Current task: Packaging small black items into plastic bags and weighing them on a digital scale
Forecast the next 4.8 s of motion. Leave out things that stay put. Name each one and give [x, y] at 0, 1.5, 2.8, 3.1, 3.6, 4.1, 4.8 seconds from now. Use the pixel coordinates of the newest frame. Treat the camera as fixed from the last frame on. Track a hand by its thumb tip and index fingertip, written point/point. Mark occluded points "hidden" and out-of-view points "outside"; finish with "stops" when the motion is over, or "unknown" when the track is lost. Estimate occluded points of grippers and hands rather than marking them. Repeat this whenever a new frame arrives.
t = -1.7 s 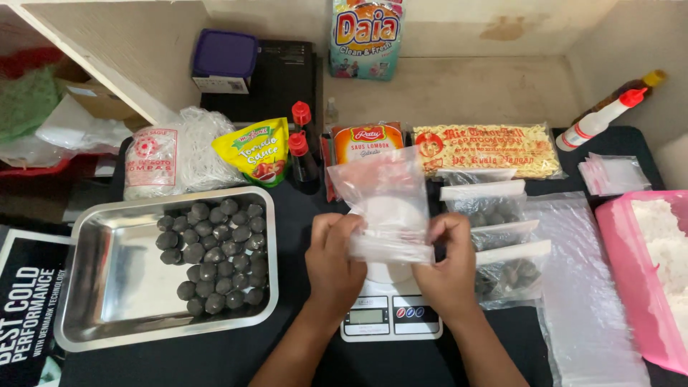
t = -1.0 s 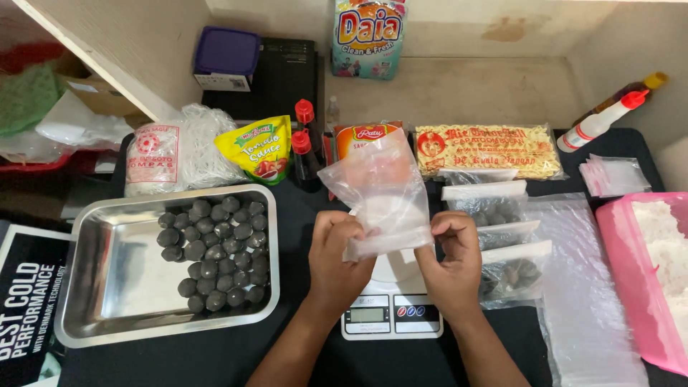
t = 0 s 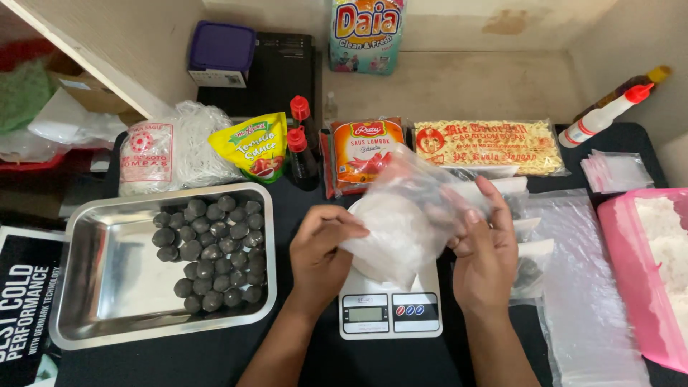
clear plastic bag with rolled rim: [401, 218] [381, 196] [381, 189] [394, 205] stops
left hand: [352, 228]/[367, 231] [344, 221]/[353, 223] [356, 229]/[366, 230] [347, 238]/[358, 227] [367, 228]/[370, 222] [353, 223]/[364, 215] [365, 223]/[354, 237]
right hand: [473, 214]/[481, 184] [397, 264]/[419, 189] [411, 229]/[426, 224] [429, 231]/[434, 249] [424, 225]/[428, 250] [433, 223]/[442, 250] [409, 224]/[441, 238]

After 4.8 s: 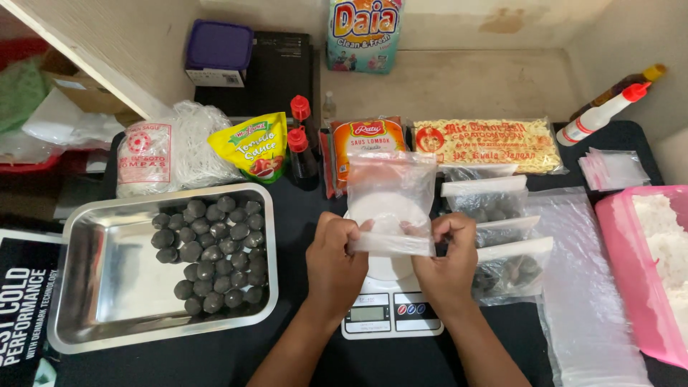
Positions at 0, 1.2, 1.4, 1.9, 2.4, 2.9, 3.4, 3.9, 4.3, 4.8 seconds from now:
clear plastic bag with rolled rim: [390, 204] [390, 255] [375, 242] [379, 231] [367, 221] [380, 221] [387, 219] [395, 219] [386, 224] [401, 263]
left hand: [366, 223]/[355, 238] [373, 273]/[375, 264] [355, 242]/[356, 245] [350, 237]/[356, 245] [340, 245]/[345, 229] [354, 257]/[353, 235] [373, 233]/[358, 235] [362, 234]/[374, 223] [343, 229]/[367, 224] [366, 252]/[386, 269]
right hand: [409, 224]/[441, 238] [424, 251]/[425, 256] [405, 267]/[405, 272] [419, 246]/[412, 249] [426, 236]/[410, 226] [435, 258]/[423, 238] [410, 240]/[424, 242] [418, 228]/[433, 240] [429, 220]/[444, 187] [419, 230]/[420, 230]

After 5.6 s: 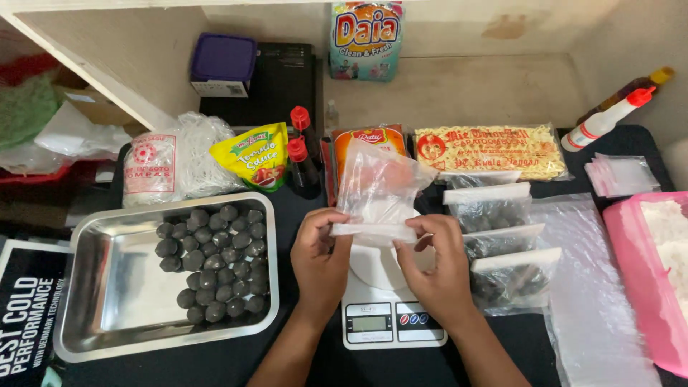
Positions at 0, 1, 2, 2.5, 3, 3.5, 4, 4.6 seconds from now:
clear plastic bag with rolled rim: [380, 193] [394, 210] [407, 224] [394, 216] [392, 211] [396, 211] [380, 212] [399, 254]
left hand: [346, 229]/[345, 220] [358, 234]/[360, 225] [370, 263]/[380, 217] [377, 240]/[363, 213] [374, 235]/[356, 244] [364, 246]/[358, 236] [341, 220]/[336, 215] [384, 262]/[389, 255]
right hand: [399, 242]/[408, 224] [425, 238]/[431, 253] [427, 235]/[461, 217] [397, 248]/[451, 200] [424, 229]/[432, 231] [429, 230]/[443, 239] [384, 254]/[383, 247] [433, 233]/[426, 234]

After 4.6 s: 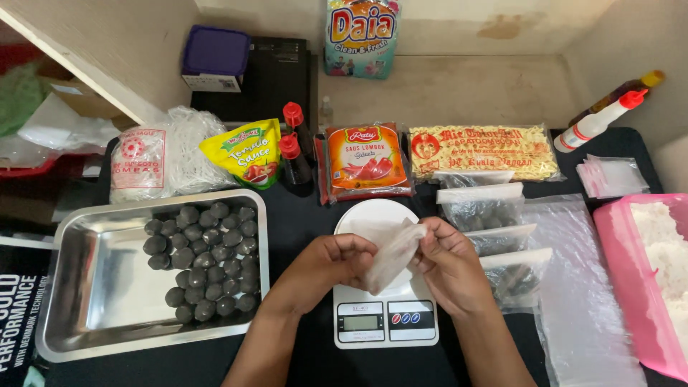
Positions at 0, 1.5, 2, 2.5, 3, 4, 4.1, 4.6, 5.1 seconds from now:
clear plastic bag with rolled rim: [390, 254] [386, 228] [389, 231] [407, 226] [368, 230] [372, 257] [386, 259] [398, 255] [388, 250]
left hand: [375, 261]/[380, 255] [359, 255]/[369, 235] [352, 248]/[356, 239] [382, 247]/[403, 234] [336, 223]/[333, 219] [350, 239]/[354, 240] [357, 248]/[361, 254] [391, 282]/[371, 276] [374, 250]/[370, 238]
right hand: [425, 232]/[417, 234] [415, 245]/[409, 238] [418, 244]/[421, 242] [439, 222]/[442, 238] [373, 256]/[379, 243] [397, 253]/[393, 267] [420, 242]/[412, 247] [426, 243]/[428, 237] [409, 250]/[416, 254]

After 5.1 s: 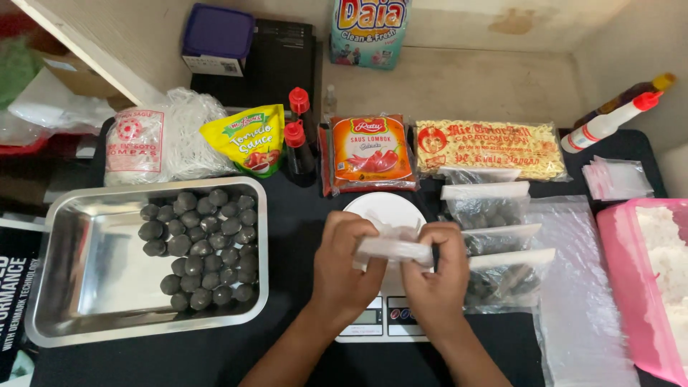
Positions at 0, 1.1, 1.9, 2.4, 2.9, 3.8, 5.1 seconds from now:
clear plastic bag with rolled rim: [393, 246] [382, 224] [374, 259] [385, 253] [388, 244] [377, 244] [380, 241]
left hand: [379, 246]/[375, 234] [351, 234]/[355, 224] [338, 234]/[349, 236] [367, 263]/[351, 254] [358, 230]/[356, 224] [373, 256]/[355, 200] [340, 245]/[357, 241]
right hand: [414, 247]/[422, 252] [425, 232]/[420, 220] [409, 262]/[402, 273] [416, 266]/[419, 242] [419, 235]/[422, 238] [412, 234]/[406, 228] [415, 255]/[409, 239]

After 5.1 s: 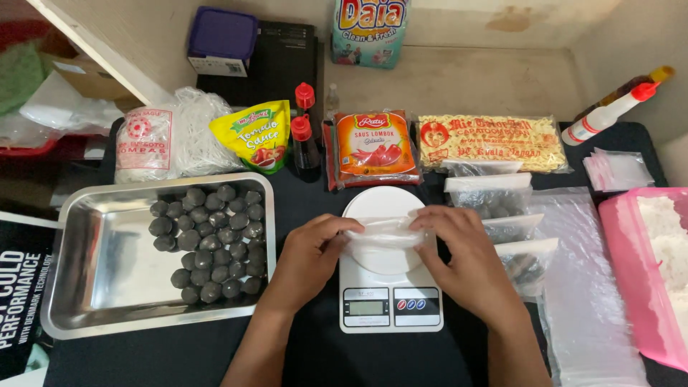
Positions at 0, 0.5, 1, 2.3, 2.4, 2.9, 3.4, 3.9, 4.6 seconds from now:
clear plastic bag with rolled rim: [385, 231] [372, 209] [385, 233] [388, 235] [388, 235] [387, 236] [382, 234] [375, 223] [389, 228]
small black ball: hidden hidden hidden hidden hidden hidden hidden [264, 201] [377, 221]
left hand: [346, 236]/[362, 231] [392, 245]/[386, 257] [363, 241]/[371, 223] [305, 210]/[305, 195] [255, 211]/[248, 198] [253, 222]/[235, 216] [239, 217]/[228, 209] [263, 217]/[240, 203] [378, 233]/[381, 220]
right hand: [419, 245]/[413, 229] [402, 246]/[399, 236] [420, 244]/[412, 234] [418, 229]/[426, 230] [417, 231]/[424, 229] [414, 234]/[421, 230] [413, 237]/[414, 231] [412, 232]/[411, 229] [406, 235]/[403, 225]

